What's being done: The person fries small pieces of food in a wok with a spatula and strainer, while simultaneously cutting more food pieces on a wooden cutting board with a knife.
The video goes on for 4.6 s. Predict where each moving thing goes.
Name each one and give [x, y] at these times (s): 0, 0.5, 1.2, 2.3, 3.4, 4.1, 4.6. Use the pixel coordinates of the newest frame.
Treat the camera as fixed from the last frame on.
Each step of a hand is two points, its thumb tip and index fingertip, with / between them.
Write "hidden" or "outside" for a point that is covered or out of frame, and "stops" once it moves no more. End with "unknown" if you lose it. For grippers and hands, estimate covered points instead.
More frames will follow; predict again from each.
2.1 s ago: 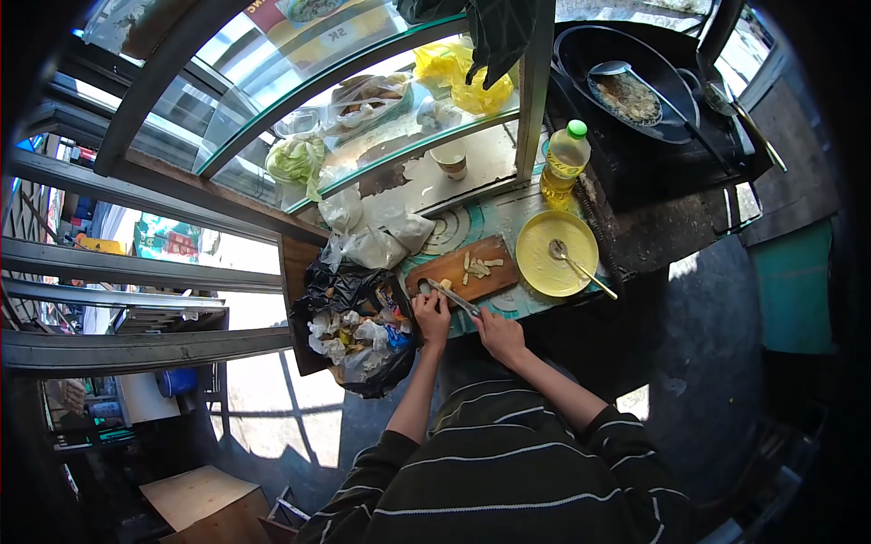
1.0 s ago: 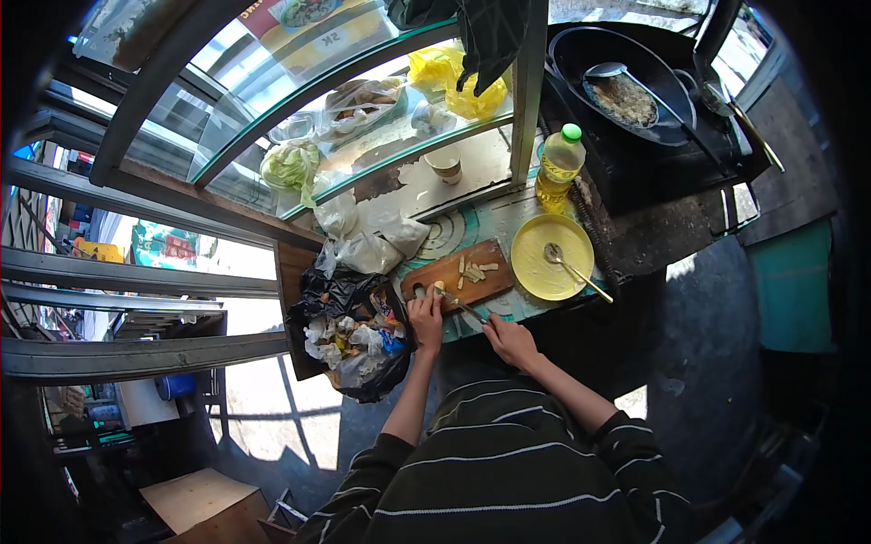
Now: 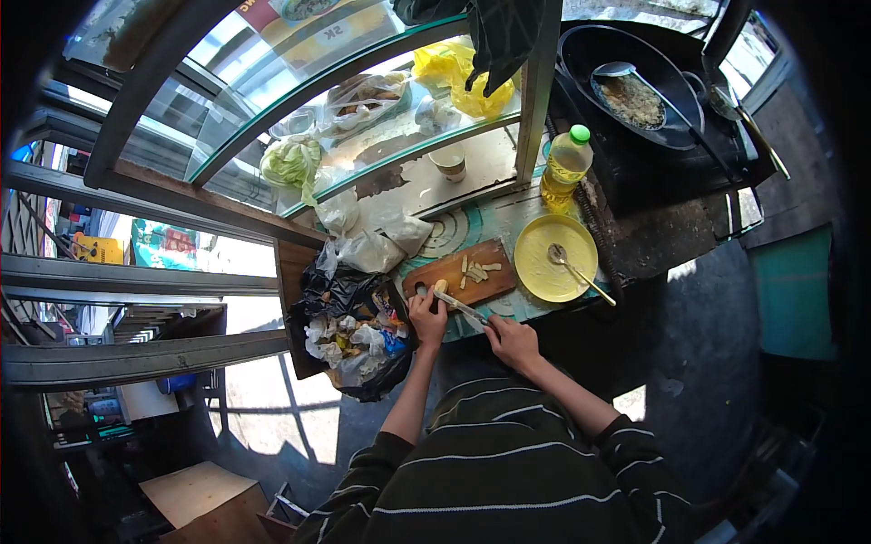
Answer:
kitchen knife with wooden handle: [467, 309] [461, 288] [464, 309] [514, 278] [393, 306] [388, 325] [514, 284]
bunch of pale food peelings: [478, 271] [478, 271] [478, 271] [474, 271] [357, 298] [331, 321] hidden
left hand: [440, 301]/[432, 286] [444, 298]/[435, 288] [437, 299]/[433, 292] [465, 285]/[450, 259] [364, 303]/[355, 293] [333, 323]/[321, 316] [462, 289]/[456, 275]
right hand: [487, 328]/[494, 325] [474, 306]/[482, 304] [479, 325]/[485, 322] [526, 301]/[526, 308] [418, 315]/[421, 314] [430, 339]/[421, 322] [533, 310]/[535, 302]

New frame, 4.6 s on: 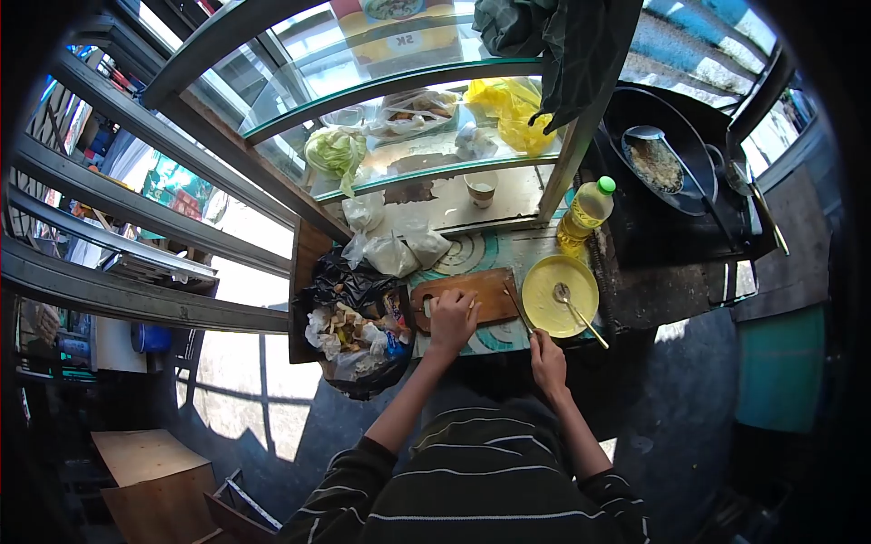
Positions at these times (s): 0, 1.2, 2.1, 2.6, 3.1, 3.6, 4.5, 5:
kitchen knife with wooden handle: [520, 311] [497, 329] [501, 322] [496, 332] [495, 332] [397, 329] [404, 335] [481, 282]
left hand: [474, 306]/[471, 292] [480, 308]/[477, 305] [471, 300]/[469, 297] [465, 305]/[466, 304] [475, 306]/[474, 302] [345, 334]/[340, 329] [353, 333]/[342, 325] [345, 326]/[342, 318]
right hand: [534, 338]/[537, 332] [517, 347]/[512, 347] [522, 343]/[515, 349] [518, 352]/[509, 360] [514, 349]/[505, 353] [426, 344]/[422, 330] [439, 360]/[433, 342] [493, 321]/[496, 292]

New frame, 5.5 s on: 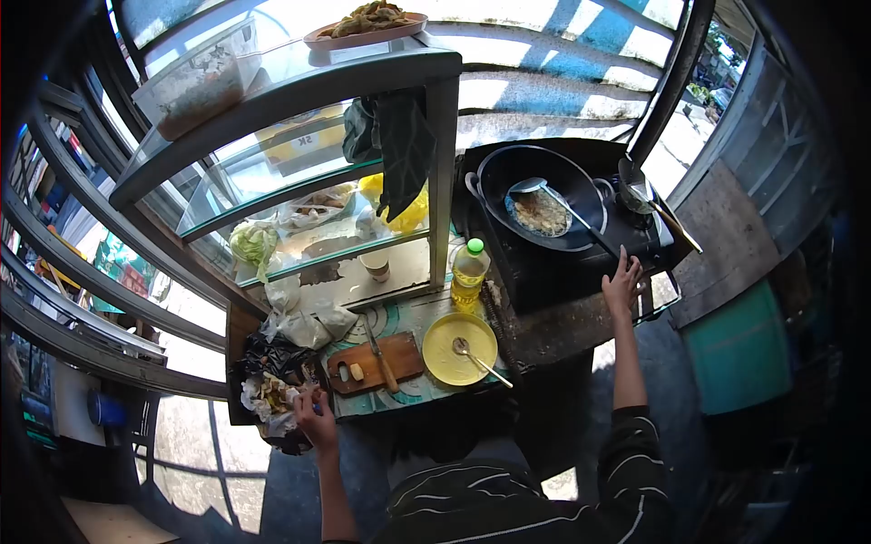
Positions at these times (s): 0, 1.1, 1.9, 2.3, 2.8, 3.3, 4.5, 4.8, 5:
metal spatula with black handle: [572, 214] [594, 214] [618, 218] [595, 208] [588, 222] [597, 206] [575, 228] [595, 213] [616, 221]
left hand: [323, 392]/[318, 388] [470, 389]/[466, 386] [455, 372]/[451, 370] [447, 378]/[443, 376] [437, 397]/[432, 397] [438, 393]/[434, 391] [444, 401]/[436, 392] [438, 401]/[431, 389] [438, 392]/[434, 386]
right hand: [607, 276]/[621, 248] [633, 230]/[633, 239] [674, 250]/[672, 233] [644, 238]/[643, 228] [632, 240]/[633, 246] [655, 240]/[654, 224] [626, 247]/[618, 247] [652, 243]/[648, 228] [671, 250]/[668, 231]

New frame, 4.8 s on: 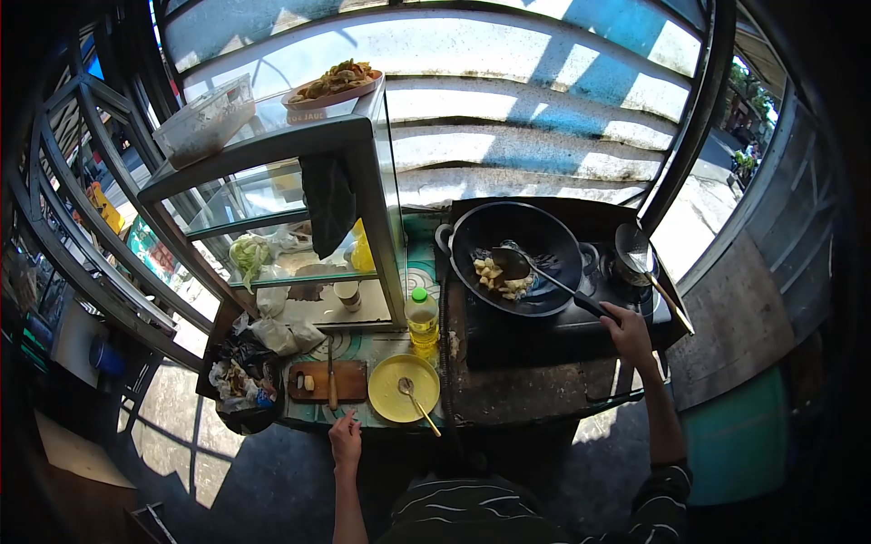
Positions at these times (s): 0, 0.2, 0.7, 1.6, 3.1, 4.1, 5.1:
metal spatula with black handle: [553, 279] [570, 289] [553, 272] [550, 281] [560, 283] [561, 284] [552, 292]
left hand: [357, 425]/[354, 412] [356, 417]/[357, 411] [360, 412]/[358, 406] [341, 417]/[343, 417] [345, 424]/[347, 430] [351, 416]/[352, 419] [503, 423]/[489, 428]
right hand: [604, 317]/[604, 300] [623, 328]/[623, 306] [597, 310]/[600, 295] [607, 306]/[600, 301] [624, 321]/[623, 309] [597, 315]/[592, 313] [663, 381]/[661, 380]

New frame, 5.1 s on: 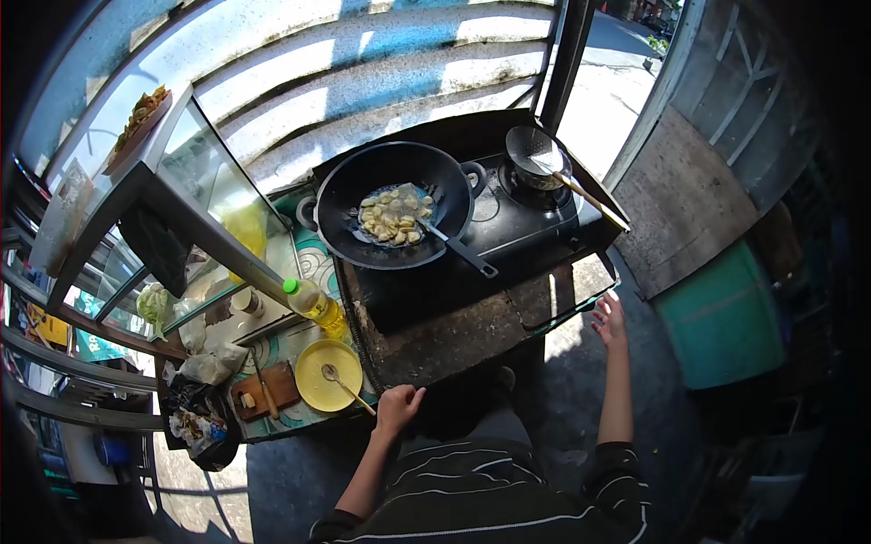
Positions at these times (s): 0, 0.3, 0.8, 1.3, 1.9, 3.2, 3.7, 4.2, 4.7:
metal spatula with black handle: [437, 233] [437, 233] [437, 233] [437, 233] [434, 213] [459, 184] [432, 190] [455, 195] [434, 168]
perforated strainer with wooden handle: [558, 175] [558, 175] [562, 160] [421, 188] [331, 248] [310, 254] [317, 261] stops
left hand: [424, 390]/[412, 398] [504, 342]/[500, 341] [569, 293]/[565, 292] [491, 264]/[498, 271] [343, 332]/[357, 334] [327, 332]/[339, 329] [351, 338]/[348, 334] stops
right hand: [606, 293]/[605, 290] [636, 221]/[629, 225] [592, 218]/[586, 217] [522, 259]/[519, 243] [477, 227]/[484, 224] [516, 192]/[512, 177] [505, 192]/[491, 175] [512, 197]/[505, 182] [506, 178]/[492, 160]

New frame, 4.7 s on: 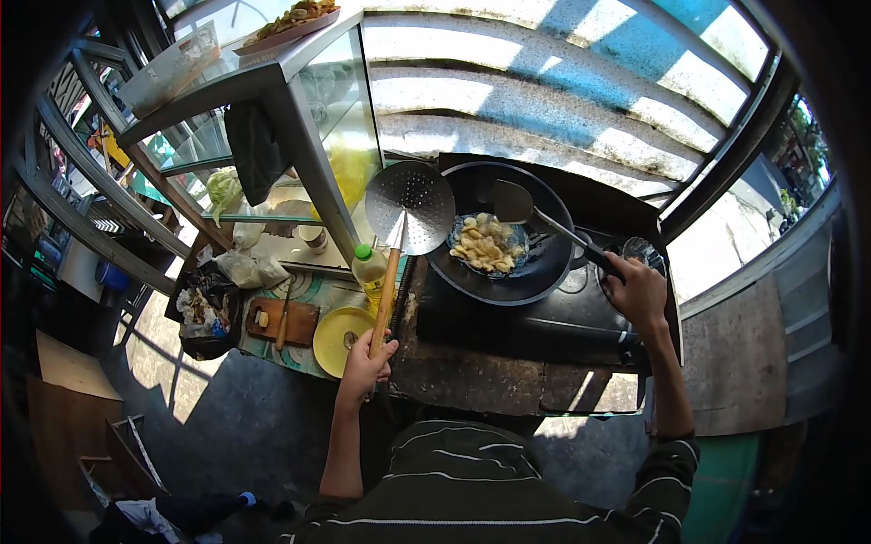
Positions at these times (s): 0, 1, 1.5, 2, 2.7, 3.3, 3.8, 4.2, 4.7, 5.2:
metal spatula with black handle: [555, 227] [558, 233] [547, 269] [542, 262] [558, 257] [546, 251] [542, 261] [550, 260] [549, 266] [544, 247]
perforated strainer with wooden handle: [396, 249] [396, 259] [394, 261] [403, 268] [398, 260] [402, 263] [423, 242] [424, 242] [402, 255] [397, 253]
left hand: [396, 342]/[391, 335] [394, 349]/[391, 341] [397, 353]/[390, 345] [404, 356]/[398, 348] [402, 350]/[396, 343] [402, 351]/[398, 346] [417, 331]/[413, 327] [414, 336]/[413, 330] [393, 345]/[393, 339] [393, 343]/[391, 336]
right hand: [613, 278]/[610, 254] [611, 287]/[613, 262] [590, 311]/[593, 293] [592, 307]/[595, 286] [594, 300]/[601, 283] [590, 304]/[597, 283] [581, 306]/[587, 290] [587, 312]/[594, 293] [574, 320]/[583, 304] [582, 297]/[584, 279]

